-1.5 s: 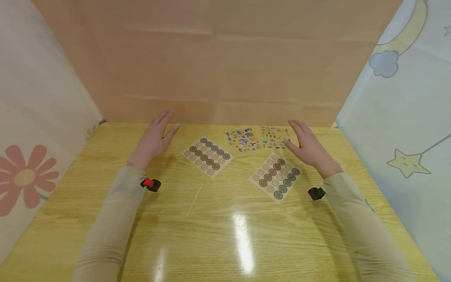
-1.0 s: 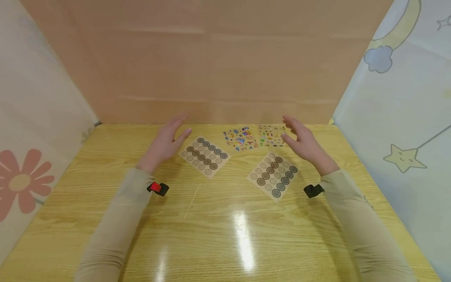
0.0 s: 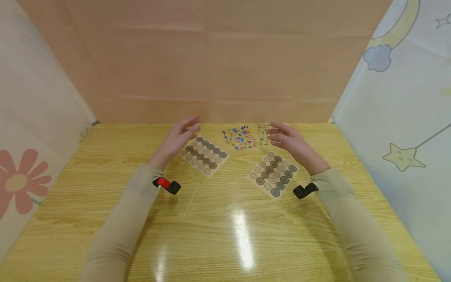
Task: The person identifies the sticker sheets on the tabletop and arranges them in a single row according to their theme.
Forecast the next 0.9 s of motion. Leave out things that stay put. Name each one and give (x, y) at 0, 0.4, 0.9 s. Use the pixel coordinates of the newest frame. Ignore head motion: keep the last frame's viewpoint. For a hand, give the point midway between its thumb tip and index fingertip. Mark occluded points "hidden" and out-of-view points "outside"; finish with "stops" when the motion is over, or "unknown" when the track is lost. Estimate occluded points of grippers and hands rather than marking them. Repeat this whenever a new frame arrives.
left hand: (201, 120) (205, 117) (216, 120)
right hand: (275, 129) (270, 135) (268, 135)

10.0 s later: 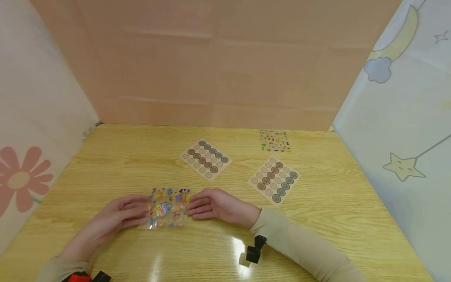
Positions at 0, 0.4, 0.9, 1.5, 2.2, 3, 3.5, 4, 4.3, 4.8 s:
left hand: (146, 207) (141, 207) (137, 205) (134, 203) (133, 202) (129, 201) (131, 201) (150, 194) (166, 187) (198, 178)
right hand: (194, 200) (191, 202) (189, 204) (189, 203) (188, 202) (188, 203) (188, 202) (195, 192) (203, 182) (221, 168)

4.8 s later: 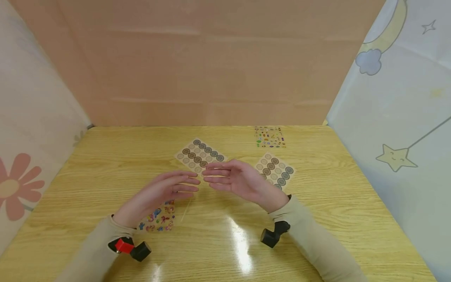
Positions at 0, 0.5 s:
left hand: (193, 177) (223, 166)
right hand: (216, 166) (241, 154)

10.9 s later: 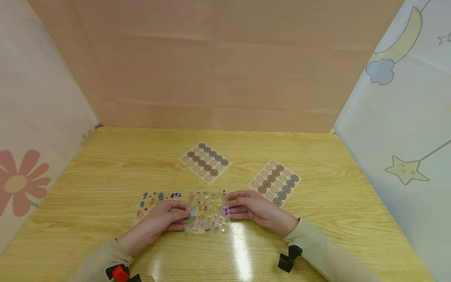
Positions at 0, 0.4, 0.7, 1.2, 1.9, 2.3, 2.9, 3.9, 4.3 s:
left hand: (192, 213) (190, 210) (188, 210) (183, 205) stops
right hand: (231, 203) (231, 203) (231, 202) (232, 201) (234, 201) (234, 201) (233, 201) (233, 201) (238, 195)

